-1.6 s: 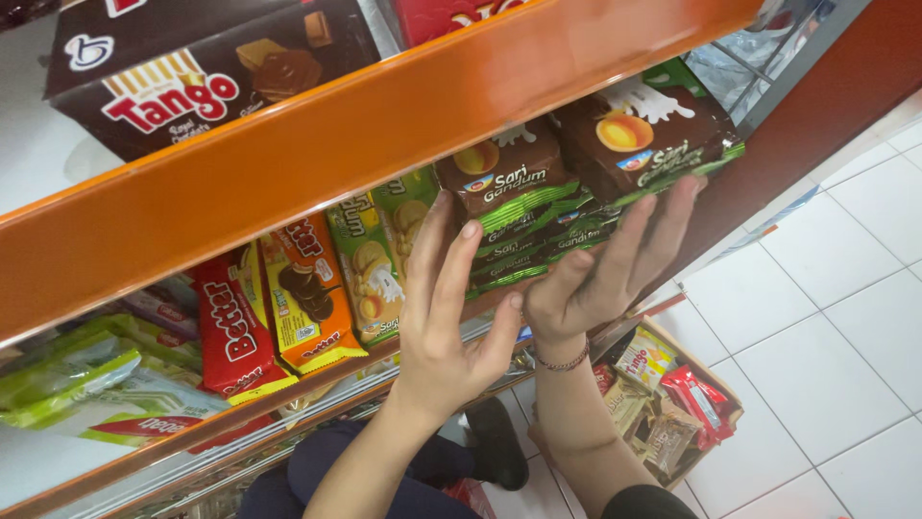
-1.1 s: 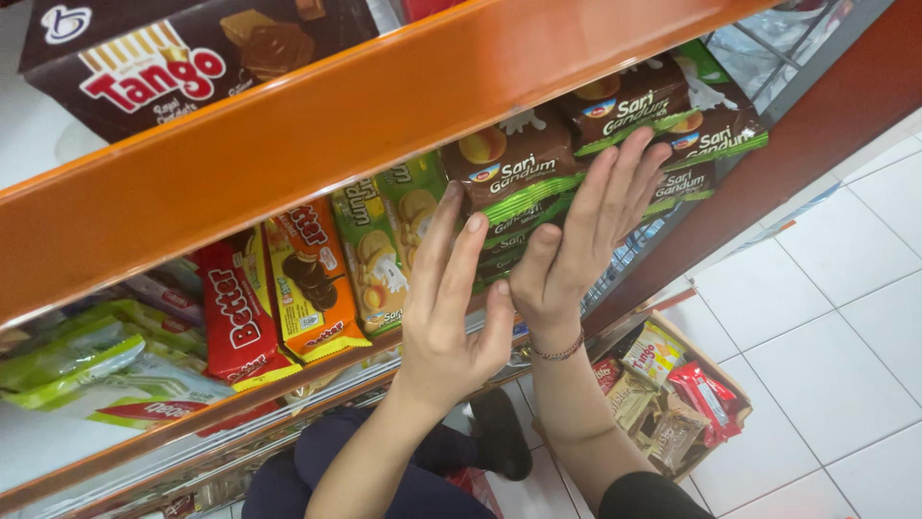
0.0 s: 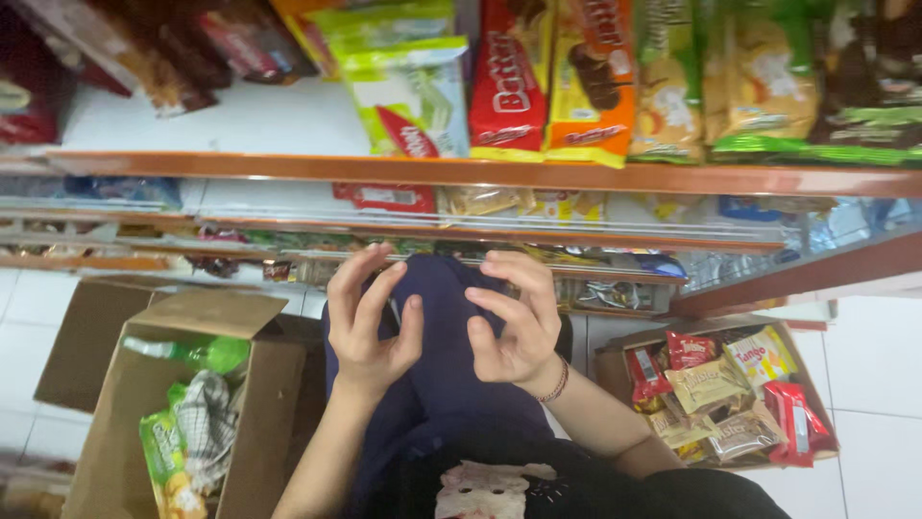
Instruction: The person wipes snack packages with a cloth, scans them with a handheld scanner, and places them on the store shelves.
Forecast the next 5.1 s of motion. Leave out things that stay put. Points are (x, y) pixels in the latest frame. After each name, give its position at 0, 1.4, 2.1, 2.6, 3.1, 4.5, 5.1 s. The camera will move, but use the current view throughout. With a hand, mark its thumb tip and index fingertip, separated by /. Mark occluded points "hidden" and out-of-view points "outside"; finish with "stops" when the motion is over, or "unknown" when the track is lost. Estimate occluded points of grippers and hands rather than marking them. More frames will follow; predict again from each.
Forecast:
white checkered cloth: (206, 428) (176, 436) (125, 435) (95, 462) (119, 437) stops
olive green cloth: hidden (231, 407) (210, 395) (165, 423) (138, 477) (47, 508) (15, 439)
green Sari Gandum biscuit pack: hidden hidden hidden (187, 469) (232, 454) (70, 483) (164, 469)
left hand: (409, 293)/(399, 267) (208, 420)/(197, 385) (150, 425)/(126, 415) (184, 426)/(140, 414) (109, 498)/(128, 473) (73, 489)/(44, 493) (83, 449)/(15, 430)
right hand: (473, 313)/(474, 292) (199, 382)/(181, 376) (210, 398)/(186, 397) (175, 423)/(158, 412) (265, 429)/(222, 431) (126, 486)/(81, 453) (164, 392)/(178, 350)

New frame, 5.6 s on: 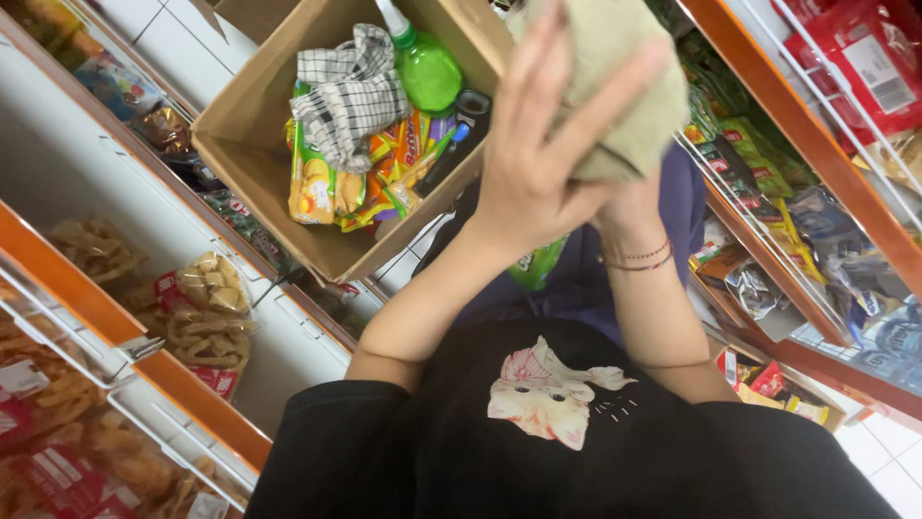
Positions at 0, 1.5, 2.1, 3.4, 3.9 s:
white checkered cloth: (350, 98) (350, 98) (350, 98) (429, 124) (527, 171)
olive green cloth: (612, 89) (582, 84) (535, 97) (390, 143) (390, 143)
green Sari Gandum biscuit pack: (540, 257) (569, 210) (541, 213) (493, 106) (538, 53)
left hand: (600, 155)/(623, 80) (555, 150)/(597, 70) (521, 152)/(527, 104) (433, 196)/(428, 117) (543, 227)/(533, 165)
right hand: (625, 101)/(597, 75) (622, 143)/(568, 122) (571, 143)/(532, 126) (520, 98)/(478, 89) (584, 79)/(535, 66)

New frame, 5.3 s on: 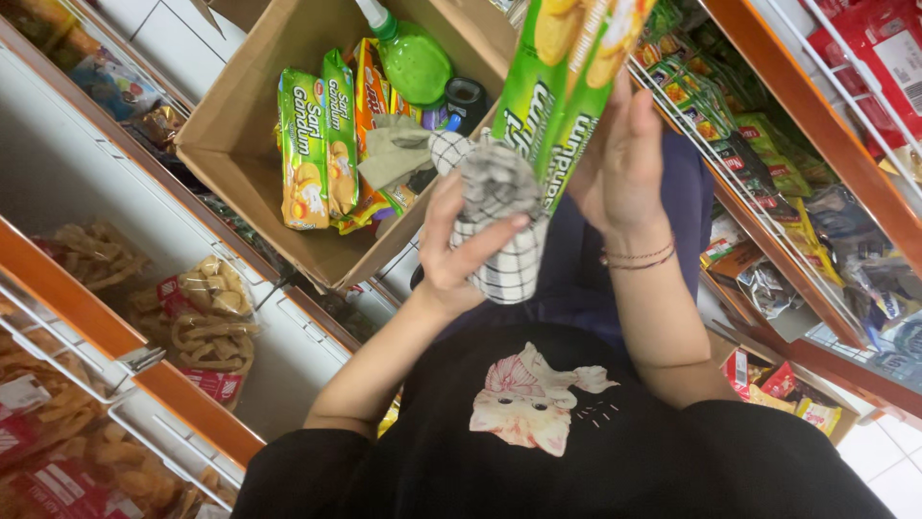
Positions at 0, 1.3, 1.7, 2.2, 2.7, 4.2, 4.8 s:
white checkered cloth: (494, 216) (379, 77) (353, 112) stops
green Sari Gandum biscuit pack: (568, 89) (488, 169) (517, 107) (509, 111) (535, 103) (699, 144) outside
black handheld barcode scanner: (458, 107) hidden (458, 104) (457, 76) (433, 87) (450, 145) hidden
left hand: (541, 246)/(528, 214) (404, 83)/(371, 58) (453, 132)/(446, 120) (459, 114)/(441, 94) (442, 162)/(435, 97) (555, 201)/(558, 126) (898, 455)/outside
right hand: (638, 90)/(586, 35) (539, 165)/(509, 140) (570, 117)/(522, 113) (573, 118)/(522, 111) (556, 159)/(551, 72) (682, 165)/(673, 156) outside

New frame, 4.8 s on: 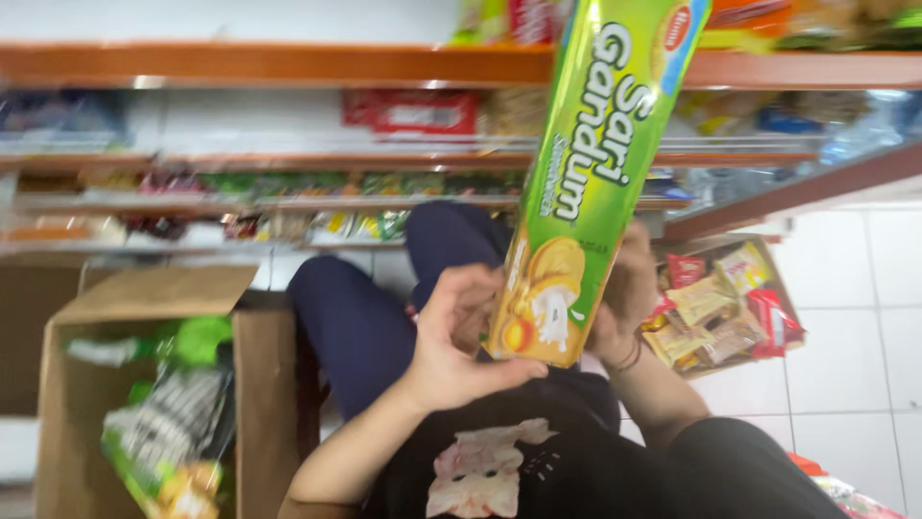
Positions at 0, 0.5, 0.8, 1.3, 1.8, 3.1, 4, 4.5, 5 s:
white checkered cloth: (173, 418) (173, 418) (173, 418) (173, 418) (173, 418) (173, 418) (173, 418) (181, 385) (203, 405)
green Sari Gandum biscuit pack: (594, 173) outside outside outside outside (812, 15) stops
green Sari Gandum biscuit pack: hidden hidden hidden hidden hidden hidden (127, 406) (127, 406) (132, 428)
left hand: (538, 372)/(498, 285) (792, 283)/(748, 217) (846, 220)/(807, 159) (837, 119)/(831, 34) (769, 84)/outside (433, 285)/(433, 271) (196, 426)/(159, 404) (200, 411)/(164, 402) (190, 422)/(158, 422)
right hand: (590, 303)/(604, 242) (758, 290)/(826, 172) (861, 201)/(875, 118) (905, 65)/outside (740, 84)/(765, 61) (499, 228)/(499, 203) (157, 388)/(127, 385) (170, 375)/(154, 367) (185, 395)/(157, 376)

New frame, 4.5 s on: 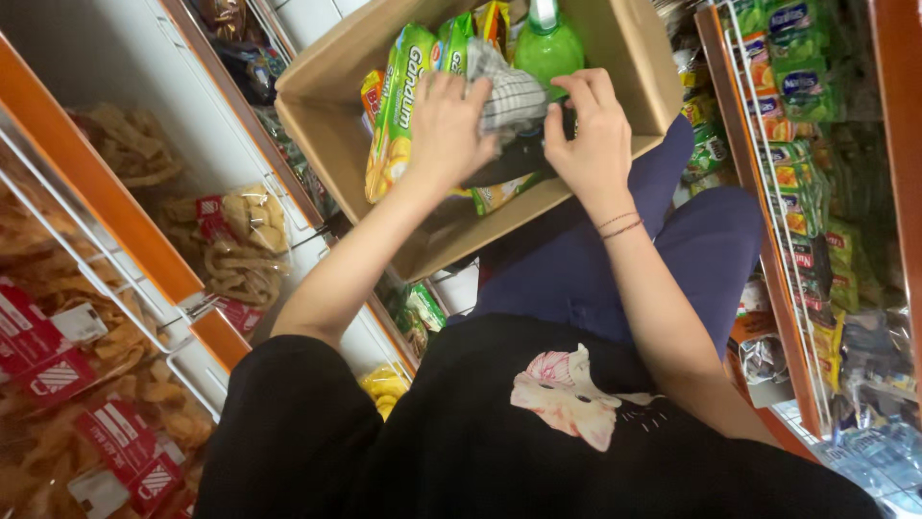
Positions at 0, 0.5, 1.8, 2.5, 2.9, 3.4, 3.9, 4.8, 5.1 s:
white checkered cloth: (504, 92) (522, 157) hidden (565, 112) stops
green Sari Gandum biscuit pack: (454, 50) (448, 77) (616, 127) outside outside outside outside outside outside
left hand: (493, 139)/(488, 95) (488, 145)/(473, 109) (574, 200)/(588, 159) (798, 442)/(909, 383) outside outside outside outside outside
right hand: (553, 110)/(556, 85) (531, 137)/(542, 92) (616, 141)/(622, 82) outside outside outside outside outside outside

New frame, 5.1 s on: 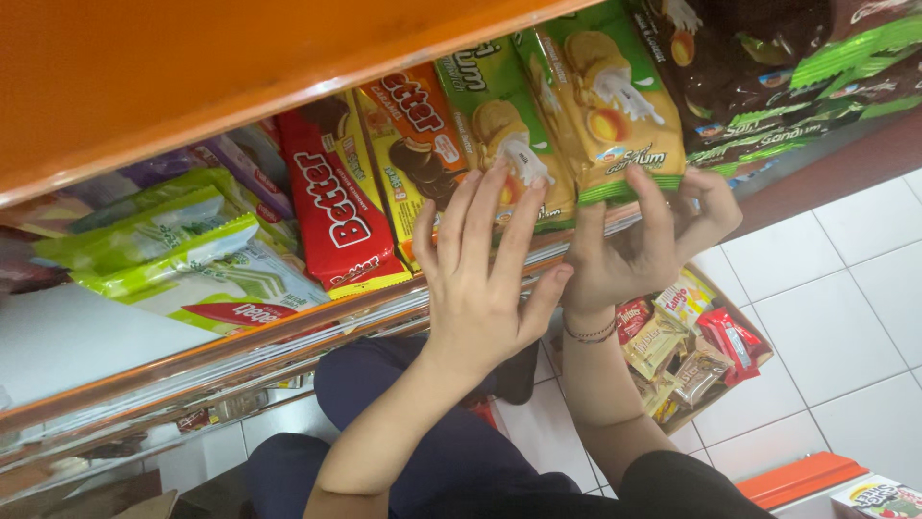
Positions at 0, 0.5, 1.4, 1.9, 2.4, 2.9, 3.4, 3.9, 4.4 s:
green Sari Gandum biscuit pack: (605, 101) (610, 119) hidden hidden hidden hidden hidden hidden hidden
left hand: (570, 264)/(535, 182) (476, 392)/(467, 361) outside outside outside outside outside outside outside
right hand: (600, 202)/(622, 175) (516, 292)/(538, 297) outside outside outside outside outside outside outside

